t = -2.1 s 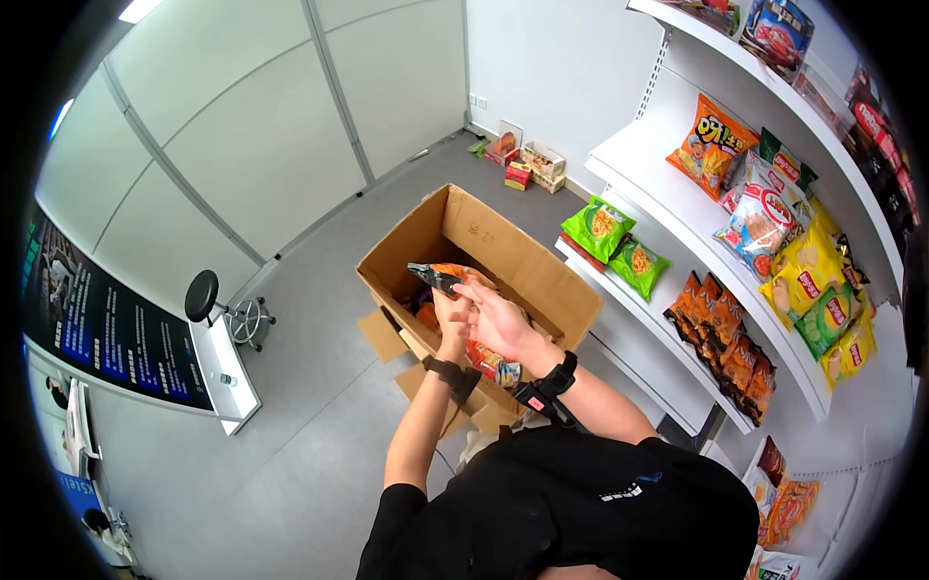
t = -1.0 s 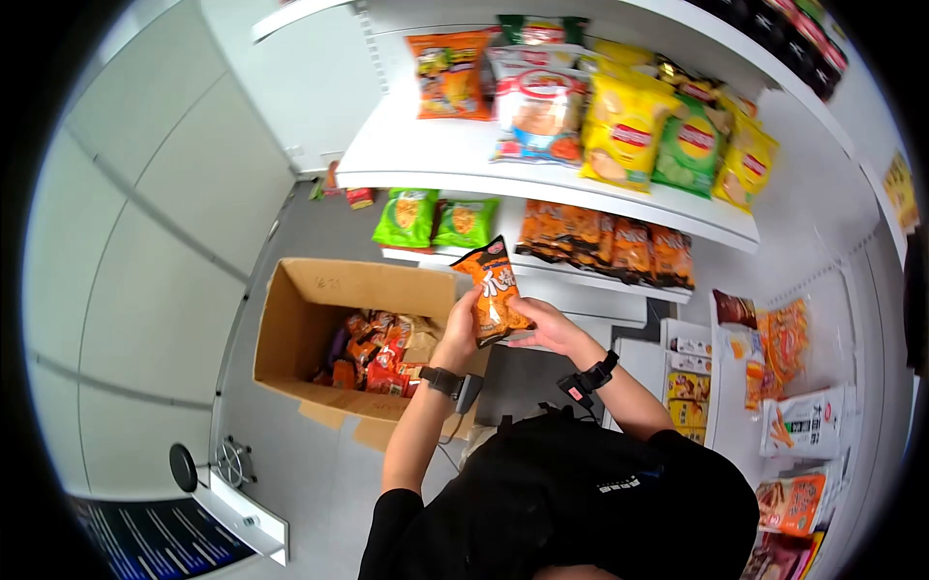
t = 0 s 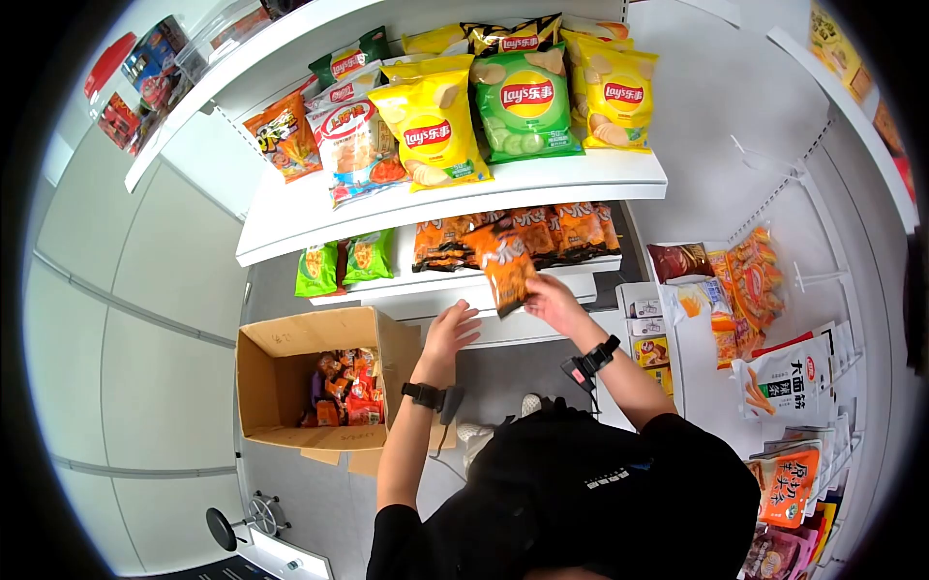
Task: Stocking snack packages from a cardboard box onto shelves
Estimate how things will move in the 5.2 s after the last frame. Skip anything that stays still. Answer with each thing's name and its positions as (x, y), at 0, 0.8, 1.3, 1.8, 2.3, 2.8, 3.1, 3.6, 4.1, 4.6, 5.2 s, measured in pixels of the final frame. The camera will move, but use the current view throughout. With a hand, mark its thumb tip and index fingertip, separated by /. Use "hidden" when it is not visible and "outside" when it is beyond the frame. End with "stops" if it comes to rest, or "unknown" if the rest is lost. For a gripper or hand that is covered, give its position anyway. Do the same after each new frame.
orange snack bag with black edges: (502, 265) (517, 230) (517, 231) (517, 230) (512, 223) (512, 223) (512, 223) (512, 223) hidden hidden hidden
left hand: (460, 303)/(468, 307) (442, 316)/(450, 317) (442, 317)/(450, 317) (439, 322)/(447, 322) (404, 337)/(413, 337) (331, 392)/(336, 397) (313, 416)/(319, 419) (302, 430)/(308, 429) (293, 434)/(299, 431) stops
right hand: (532, 281)/(528, 280) (522, 223)/(527, 225) (522, 225)/(535, 228) (529, 225)/(541, 229) (507, 241)/(509, 250) (432, 274)/(434, 282) (398, 293)/(402, 299) (366, 314)/(370, 317) (332, 323)/(335, 325) (318, 342)/(319, 344) (343, 366)/(347, 368)

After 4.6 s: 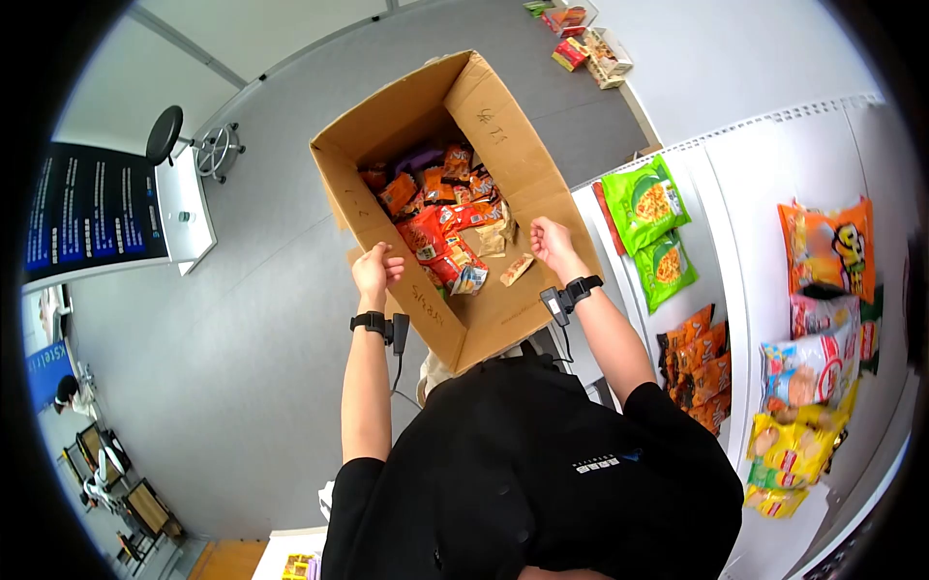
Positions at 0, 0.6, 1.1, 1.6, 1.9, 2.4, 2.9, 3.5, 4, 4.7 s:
orange snack bag with black edges: hidden hidden hidden (486, 221) (473, 229) (453, 221) (474, 226) (492, 281) (537, 348) (610, 424)
left hand: (381, 243)/(392, 248) (379, 237)/(391, 246) (378, 235)/(393, 245) (378, 239)/(393, 250) (378, 237)/(393, 250) (378, 240)/(392, 250) (403, 249)/(405, 255) (470, 334)/(472, 306) (525, 398)/(526, 373) (626, 460)/(616, 455)
right hand: (535, 220)/(534, 226) (487, 216)/(488, 222) (477, 212)/(481, 206) (489, 208)/(491, 202) (474, 216)/(476, 211) (462, 204)/(468, 202) (493, 213)/(497, 220) (543, 279)/(532, 289) (602, 370)/(594, 374) (649, 442)/(638, 443)

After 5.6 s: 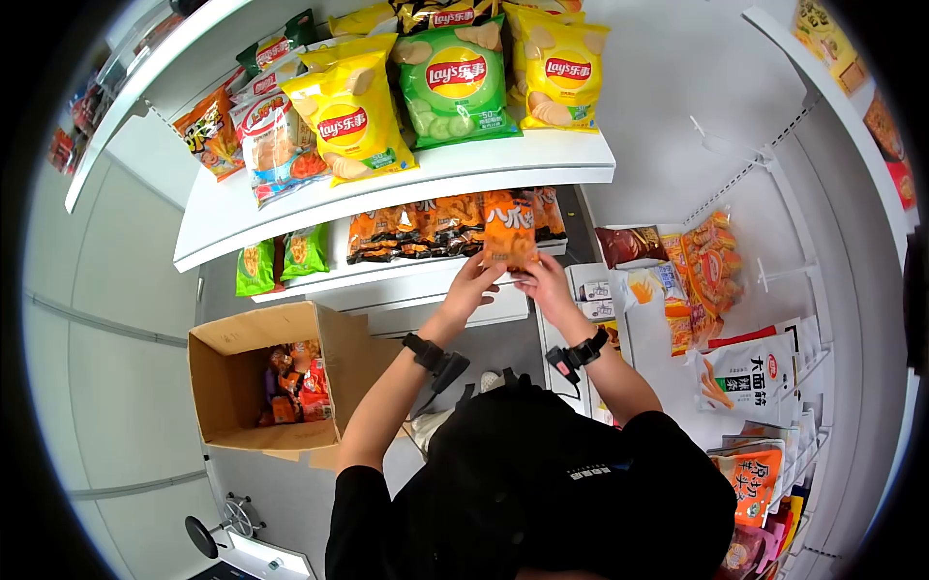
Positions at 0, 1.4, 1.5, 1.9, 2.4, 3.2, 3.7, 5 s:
orange snack bag with black edges: (509, 229) (510, 204) (510, 204) (510, 204) hidden hidden hidden hidden
left hand: (500, 266)/(494, 259) (376, 318)/(381, 312) (354, 330)/(359, 324) (298, 380)/(306, 377) (269, 427)/(273, 426) (245, 437)/(255, 433) (226, 436)/(235, 434) (227, 436)/(236, 433)
right hand: (528, 261)/(524, 255) (545, 222)/(541, 229) (541, 233)/(537, 243) (492, 264)/(492, 273) (406, 284)/(411, 293) (308, 320)/(313, 328) (263, 325)/(267, 330) (287, 362)/(294, 362)

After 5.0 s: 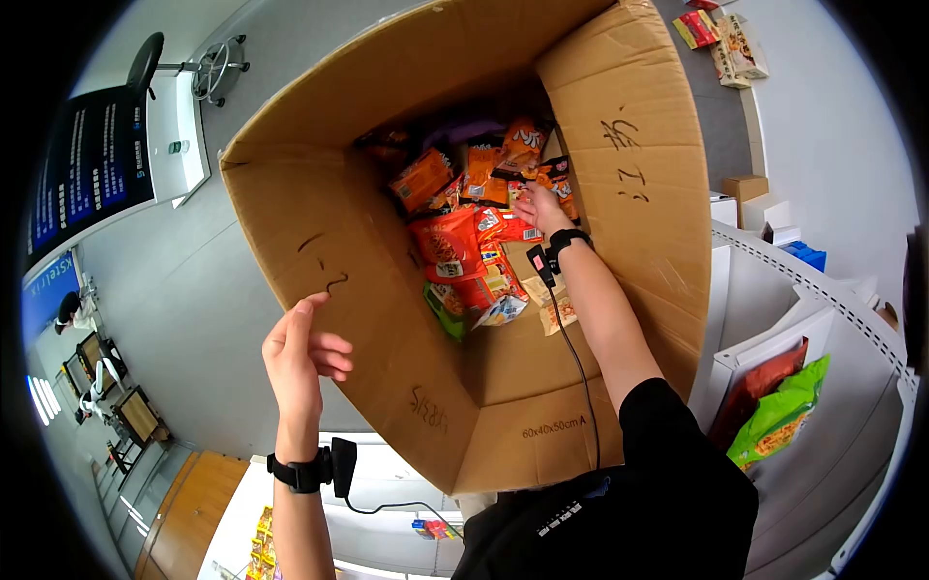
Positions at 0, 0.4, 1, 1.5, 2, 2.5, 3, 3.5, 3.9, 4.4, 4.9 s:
orange snack bag with black edges: (521, 148) (518, 143) (496, 173) (500, 227) (485, 515) outside outside outside outside outside (682, 574)
left hand: (300, 302)/(328, 299) (303, 305)/(327, 302) (307, 315)/(333, 309) (304, 326)/(332, 317) (429, 498)/(467, 460) outside outside outside outside outside outside
right hand: (528, 182)/(525, 186) (530, 166)/(526, 170) (502, 188)/(500, 189) (520, 248)/(510, 242) (525, 532)/(532, 532) outside/(528, 579) outside outside outside outside (684, 579)/(686, 565)

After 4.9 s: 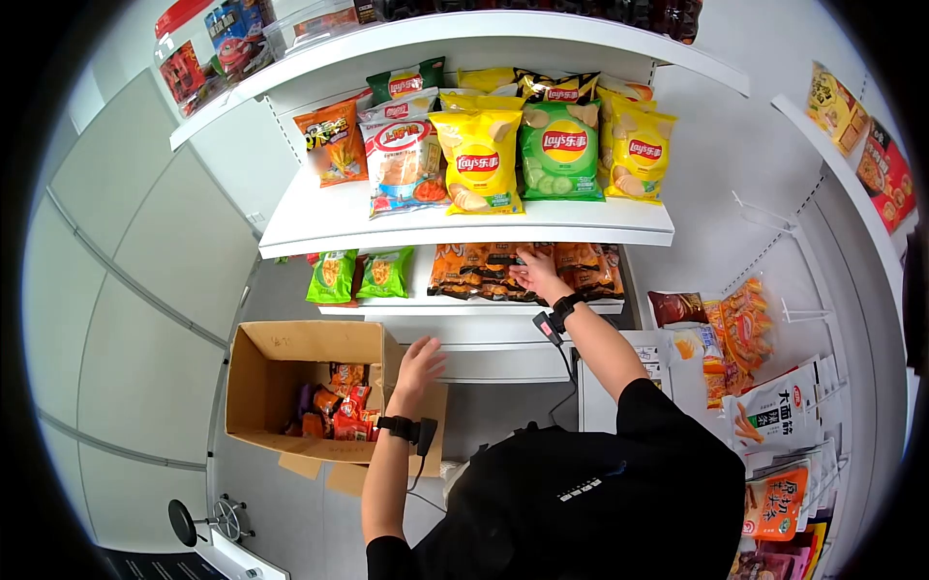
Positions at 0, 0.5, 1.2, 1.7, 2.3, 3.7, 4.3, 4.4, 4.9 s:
left hand: (434, 344)/(430, 339) (431, 343)/(433, 342) (379, 374)/(384, 376) (332, 418)/(338, 419) (319, 423)/(327, 427) (261, 430)/(271, 431) stops
right hand: (518, 248)/(521, 252) (530, 260)/(535, 262) (495, 288)/(496, 297) (414, 319)/(419, 326) (354, 337)/(358, 343) (325, 387)/(334, 393) (334, 395)/(339, 394) (332, 398)/(336, 398) (330, 400)/(333, 402)

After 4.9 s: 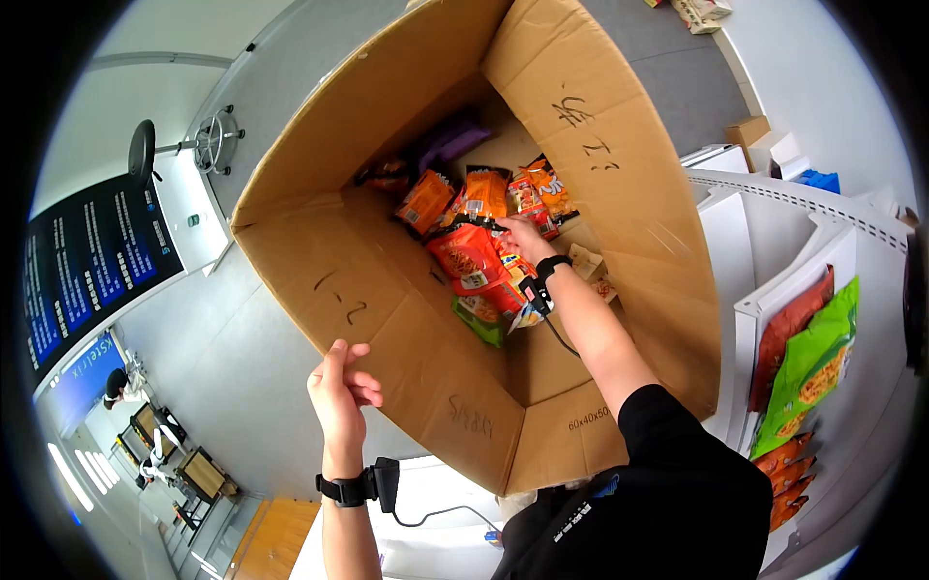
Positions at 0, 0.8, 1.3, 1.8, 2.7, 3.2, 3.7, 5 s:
orange snack bag with black edges: (483, 199) (509, 311) (509, 490) (512, 573) outside outside (733, 578) (739, 561)
left hand: (337, 342)/(363, 353) (338, 373)/(364, 363) (410, 528)/(434, 462) outside/(495, 549) outside outside outside/(692, 574) outside/(686, 567)
right hand: (499, 219)/(499, 220) (533, 330)/(531, 323) (550, 535)/(546, 534) outside outside outside outside/(738, 566) (732, 560)/(739, 555)

